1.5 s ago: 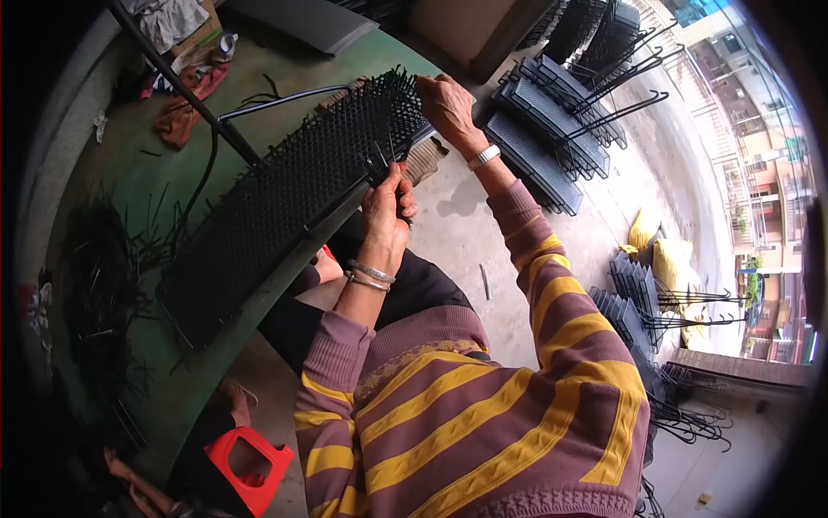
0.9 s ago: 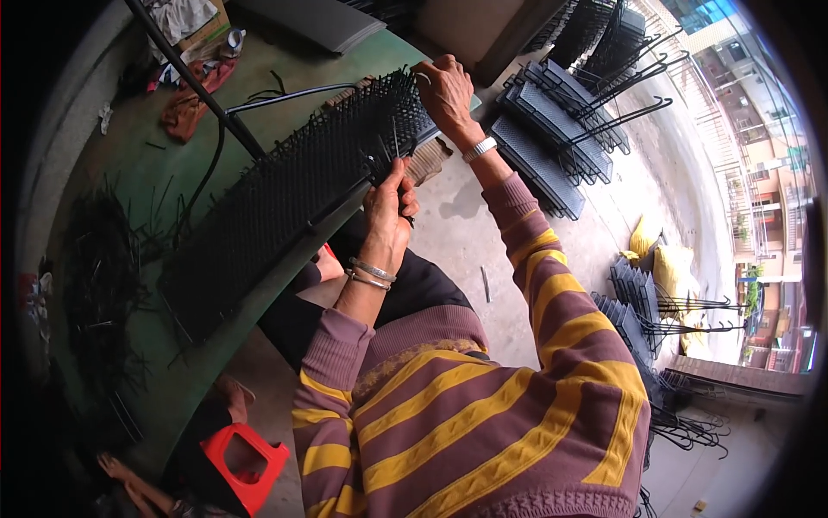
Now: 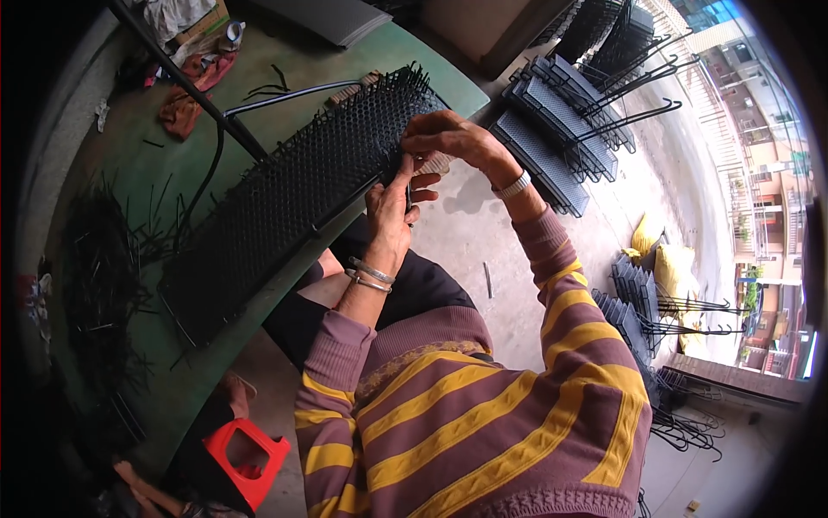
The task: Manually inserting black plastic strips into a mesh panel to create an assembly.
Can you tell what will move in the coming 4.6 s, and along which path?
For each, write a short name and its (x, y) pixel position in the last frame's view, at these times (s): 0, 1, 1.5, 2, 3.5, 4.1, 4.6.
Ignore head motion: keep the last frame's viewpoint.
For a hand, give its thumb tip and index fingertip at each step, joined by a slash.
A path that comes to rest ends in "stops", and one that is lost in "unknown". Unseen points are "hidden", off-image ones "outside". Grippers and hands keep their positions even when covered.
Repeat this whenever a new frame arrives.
black plastic strip: (405, 150) (424, 82) (413, 74) (400, 73) hidden hidden hidden
right hand: (421, 147)/(403, 144) (433, 71)/(429, 76) (422, 58)/(420, 58) (406, 66)/(402, 63) (410, 131)/(407, 135) (412, 138)/(413, 138) (425, 126)/(423, 127)

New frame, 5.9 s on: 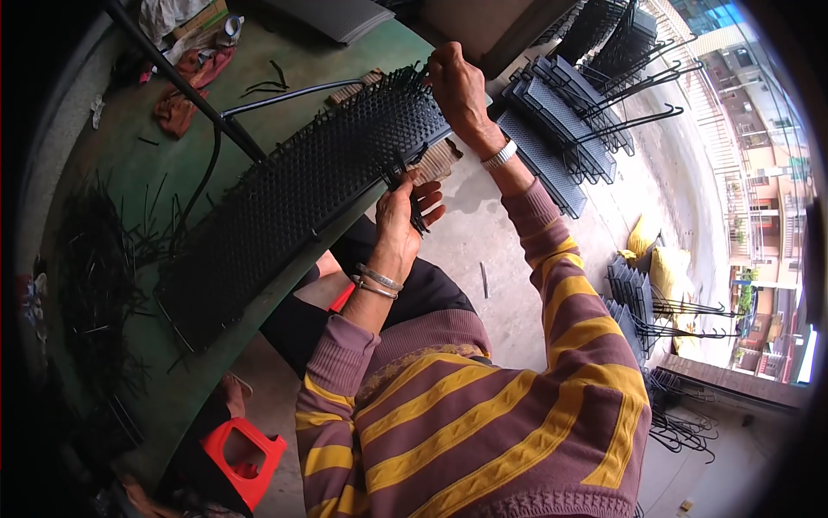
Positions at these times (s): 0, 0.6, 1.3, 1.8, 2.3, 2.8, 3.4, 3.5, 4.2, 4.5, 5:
black plastic strip: hidden hidden hidden hidden hidden (416, 149) (435, 82) (436, 83) (435, 76) (432, 76) (422, 78)
right hand: (433, 60)/(439, 59) (434, 57)/(440, 56) (429, 59)/(435, 59) (422, 75)/(419, 71) (411, 125)/(404, 113) (429, 122)/(425, 125) (450, 73)/(457, 74) (451, 73)/(458, 74) (447, 67)/(448, 70) (441, 66)/(443, 69) (429, 73)/(429, 73)

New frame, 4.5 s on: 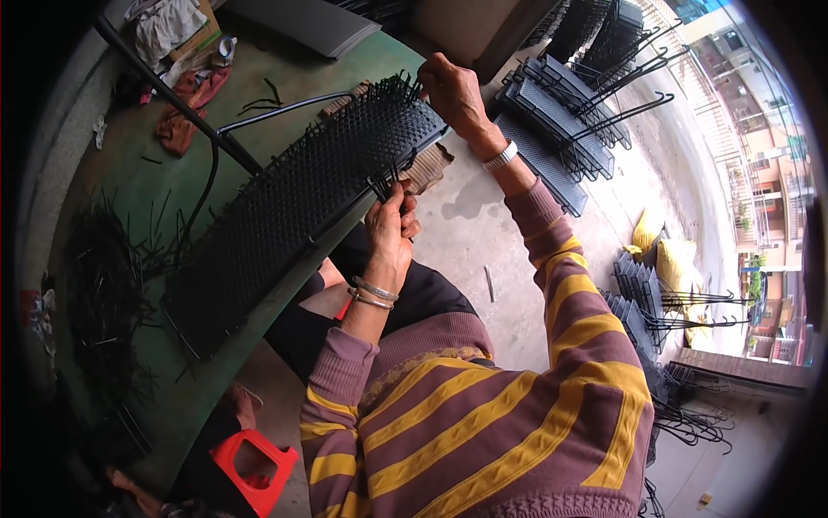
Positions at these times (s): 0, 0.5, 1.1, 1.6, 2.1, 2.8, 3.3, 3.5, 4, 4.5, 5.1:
black plastic strip: hidden hidden hidden hidden (407, 163) (434, 89) (431, 92) (431, 92) (425, 93) stops
right hand: (426, 72)/(429, 75) (415, 80)/(415, 80) (420, 92)/(421, 80) (420, 91)/(417, 83) (411, 152)/(413, 153) (457, 76)/(461, 76) (445, 80)/(453, 77) (445, 81)/(449, 80) (432, 86)/(433, 88) (425, 83)/(427, 85) (430, 90)/(427, 84)

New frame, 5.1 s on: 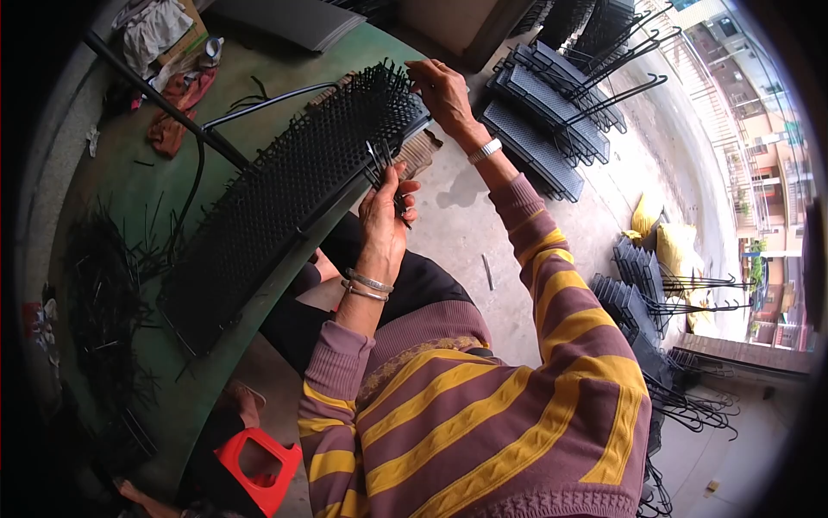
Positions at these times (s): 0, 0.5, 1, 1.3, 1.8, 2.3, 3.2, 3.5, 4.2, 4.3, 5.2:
black plastic strip: hidden hidden hidden (386, 150) (389, 146) (386, 68) (375, 72) (361, 71) hidden hidden hidden
black plastic strip: hidden hidden hidden hidden hidden hidden hidden hidden hidden (377, 153) (392, 69)
right hand: (415, 77)/(411, 71) (416, 85)/(419, 78) (390, 139)/(391, 142) (388, 134)/(390, 140) (392, 128)/(395, 132) (397, 52)/(398, 55) (380, 59)/(386, 61) (368, 69)/(369, 66) (373, 132)/(372, 134) (376, 139)/(375, 140) (403, 56)/(403, 57)

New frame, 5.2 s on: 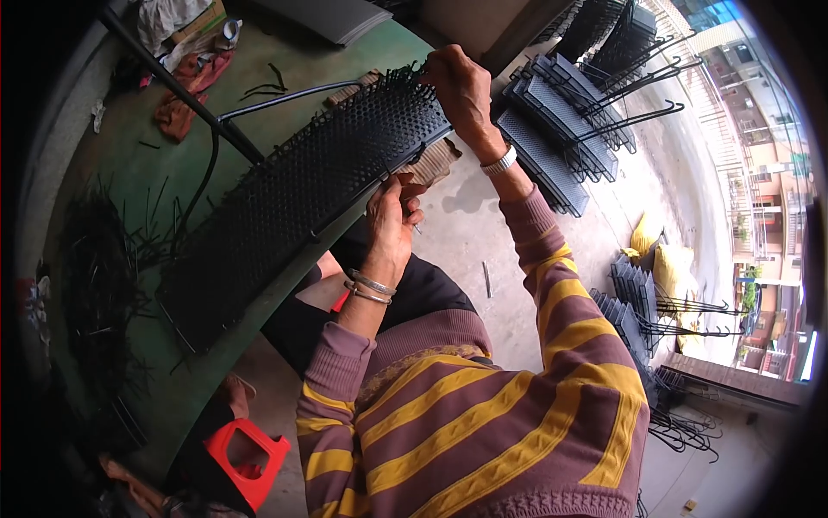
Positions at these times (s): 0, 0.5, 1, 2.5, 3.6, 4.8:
small bundle of black plastic strips: (392, 177) (395, 175) (393, 168) (400, 165) (412, 174) hidden
left hand: (395, 168)/(409, 172) (395, 168)/(411, 179) (395, 167)/(412, 176) (405, 170)/(421, 175) (414, 177)/(432, 180) (411, 163)/(435, 162)
right hand: (434, 61)/(433, 62) (409, 72)/(411, 70) (415, 80)/(410, 72) (410, 117)/(411, 116) (428, 70)/(428, 68) (448, 114)/(447, 109)

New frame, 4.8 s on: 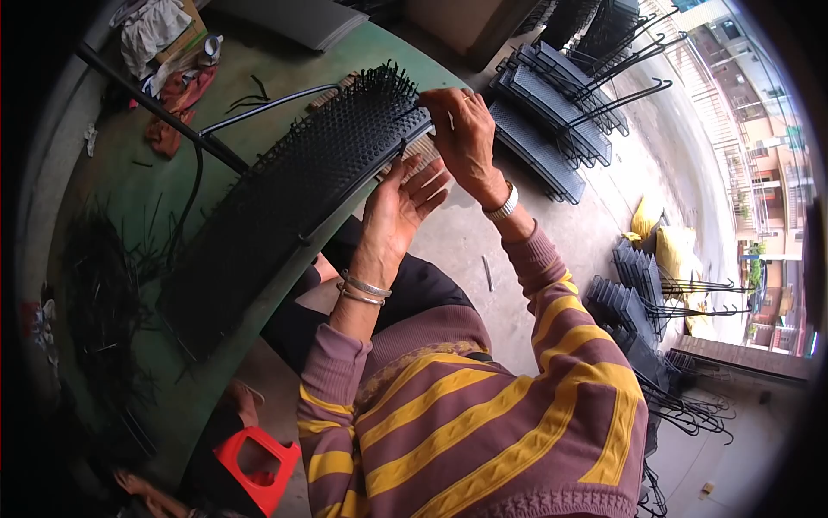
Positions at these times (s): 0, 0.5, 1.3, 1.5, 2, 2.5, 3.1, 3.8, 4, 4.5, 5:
black plastic strip: (413, 110) (411, 78) hidden hidden hidden hidden hidden hidden hidden hidden hidden
loose clump of black plastic strips: hidden hidden hidden hidden hidden (116, 305) (126, 301) (144, 274) (150, 285) (145, 281) (143, 281)
left hand: (393, 161)/(416, 158) (398, 189)/(416, 189) (286, 251)/(307, 247) (214, 302)/(216, 290) (166, 348)/(168, 338) (142, 331)/(151, 323) (127, 330)/(141, 318) (139, 313)/(169, 295) (146, 303)/(161, 295) (156, 296)/(164, 295) (148, 296)/(159, 295)
right hand: (422, 110)/(421, 105) (421, 69)/(420, 68) (350, 175)/(339, 148) (334, 211)/(326, 185) (135, 305)/(136, 288) (104, 324)/(87, 292) (116, 310)/(110, 300) (128, 270)/(149, 237) (131, 300)/(152, 264) (151, 282)/(152, 251) (154, 285)/(155, 253)

